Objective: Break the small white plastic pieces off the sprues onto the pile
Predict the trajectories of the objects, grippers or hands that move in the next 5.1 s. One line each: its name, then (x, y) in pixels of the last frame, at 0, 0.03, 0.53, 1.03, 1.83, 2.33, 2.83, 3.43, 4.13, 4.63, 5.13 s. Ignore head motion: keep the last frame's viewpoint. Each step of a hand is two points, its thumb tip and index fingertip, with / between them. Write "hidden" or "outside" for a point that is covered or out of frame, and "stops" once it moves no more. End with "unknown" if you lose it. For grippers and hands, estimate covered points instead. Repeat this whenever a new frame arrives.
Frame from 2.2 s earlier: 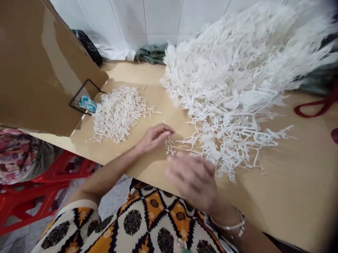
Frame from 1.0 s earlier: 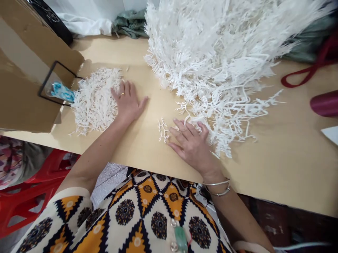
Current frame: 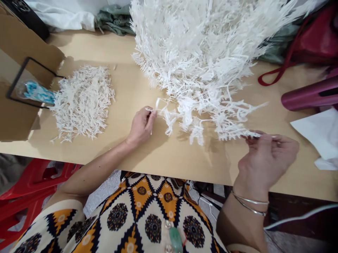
white branched plastic sprue: (170, 117) (169, 116) (168, 101) (180, 115) (176, 122) (175, 122) (164, 125) (164, 127) (161, 131) (165, 136) (168, 140)
tangled bunch of white plastic sprues: (224, 121) (227, 121) (277, 112) (223, 114) stops
left hand: (156, 110)/(153, 119) (155, 109)/(152, 118) (158, 112)/(154, 119) (166, 121)/(165, 123) (167, 125)/(165, 115) (163, 120)/(161, 116) (155, 112)/(154, 109) (159, 117)/(157, 112) (158, 113)/(154, 114) (163, 119)/(160, 116) (159, 118)/(157, 121)
right hand: (260, 138)/(273, 140) (268, 138)/(280, 141) (334, 119)/(327, 129) unknown

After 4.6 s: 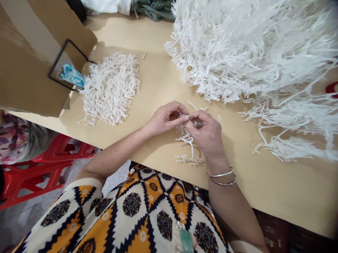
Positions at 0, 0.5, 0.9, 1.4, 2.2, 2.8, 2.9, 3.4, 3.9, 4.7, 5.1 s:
left hand: (190, 118)/(186, 114) (184, 116)/(181, 119) (163, 92)/(159, 88) (187, 115)/(183, 115) (170, 96)/(167, 85) (185, 111)/(185, 112) (185, 112)/(186, 113) (186, 113)/(183, 115) (178, 110)/(177, 113) (188, 113)/(184, 111) (190, 117)/(184, 117)

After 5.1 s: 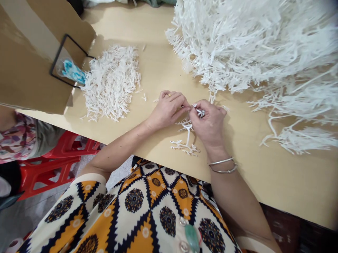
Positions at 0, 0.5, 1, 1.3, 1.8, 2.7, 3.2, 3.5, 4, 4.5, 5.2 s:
white branched plastic sprue: (188, 126) (193, 120) (189, 126) (181, 130) (188, 126) (191, 119) (191, 118) (190, 118) (187, 118) stops
left hand: (193, 109)/(187, 110) (176, 90)/(173, 82) (187, 102)/(184, 105) (175, 91)/(173, 96) (188, 101)/(186, 97) (191, 103)/(190, 101) (193, 106)/(187, 104) (194, 107)/(192, 103) (192, 106)/(187, 105) (187, 102)/(182, 106) (176, 90)/(172, 85)
right hand: (194, 109)/(193, 111) (199, 103)/(199, 107) (192, 109)/(191, 112) (184, 115)/(183, 118) (192, 109)/(192, 112) (202, 102)/(198, 103) (201, 103)/(199, 103) (199, 103)/(198, 104) (191, 108)/(194, 103) (193, 109)/(197, 111) (190, 108)/(196, 112)

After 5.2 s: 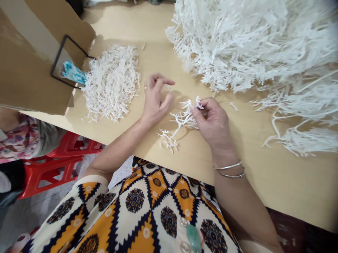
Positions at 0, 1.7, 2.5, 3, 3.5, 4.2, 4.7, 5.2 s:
white branched plastic sprue: (184, 119) (185, 117) (185, 116) (185, 116) (213, 101) (185, 117) (187, 115) (191, 113)
left hand: (175, 90)/(171, 85) (168, 171)/(174, 175) (154, 135)/(155, 131) (191, 172)/(190, 168) (148, 108)/(148, 107) (160, 87)/(164, 86) (190, 106)/(182, 109) (166, 89)/(156, 73)
right hand: (190, 108)/(196, 112) (195, 104)/(197, 106) (197, 104)/(198, 106) (196, 106)/(200, 108) (236, 93)/(238, 100) (194, 105)/(193, 108) (193, 105)/(194, 108) (201, 101)/(202, 103)

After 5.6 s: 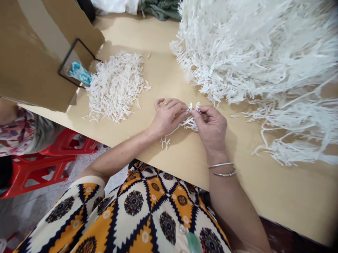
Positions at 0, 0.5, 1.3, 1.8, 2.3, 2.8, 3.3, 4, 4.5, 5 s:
white branched plastic sprue: (189, 122) (188, 120) (183, 123) (185, 121) (187, 123) (192, 117) (192, 119) (197, 114) (201, 114) (201, 114)
left hand: (190, 112)/(186, 112) (190, 114)/(185, 117) (180, 104)/(178, 109) (184, 106)/(179, 110) (190, 113)/(183, 119) (171, 94)/(166, 91) (189, 109)/(186, 108) (170, 95)/(168, 91) (163, 90)/(160, 90) (180, 101)/(183, 95)
right hand: (193, 111)/(194, 113) (193, 110)/(194, 114) (190, 113)/(191, 116) (190, 110)/(192, 114) (192, 111)/(195, 116) (204, 104)/(205, 110) (194, 109)/(195, 112) (216, 102)/(211, 102) unknown

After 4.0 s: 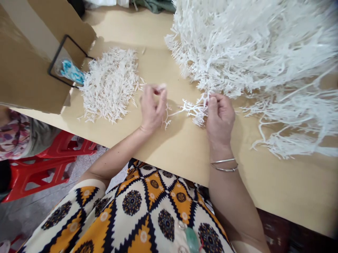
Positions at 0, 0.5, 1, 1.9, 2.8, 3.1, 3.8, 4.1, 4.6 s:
white branched plastic sprue: (194, 111) (198, 111) (198, 111) (249, 108) (183, 109) (186, 112) (188, 119) (186, 120) (185, 120)
left hand: (165, 92)/(164, 88) (158, 87)/(155, 87) (176, 98)/(179, 91) (181, 106)/(186, 105) (183, 104)/(187, 100) (179, 98)/(177, 103) (186, 109)/(184, 101) (184, 108)/(186, 100) (186, 107)/(182, 108)

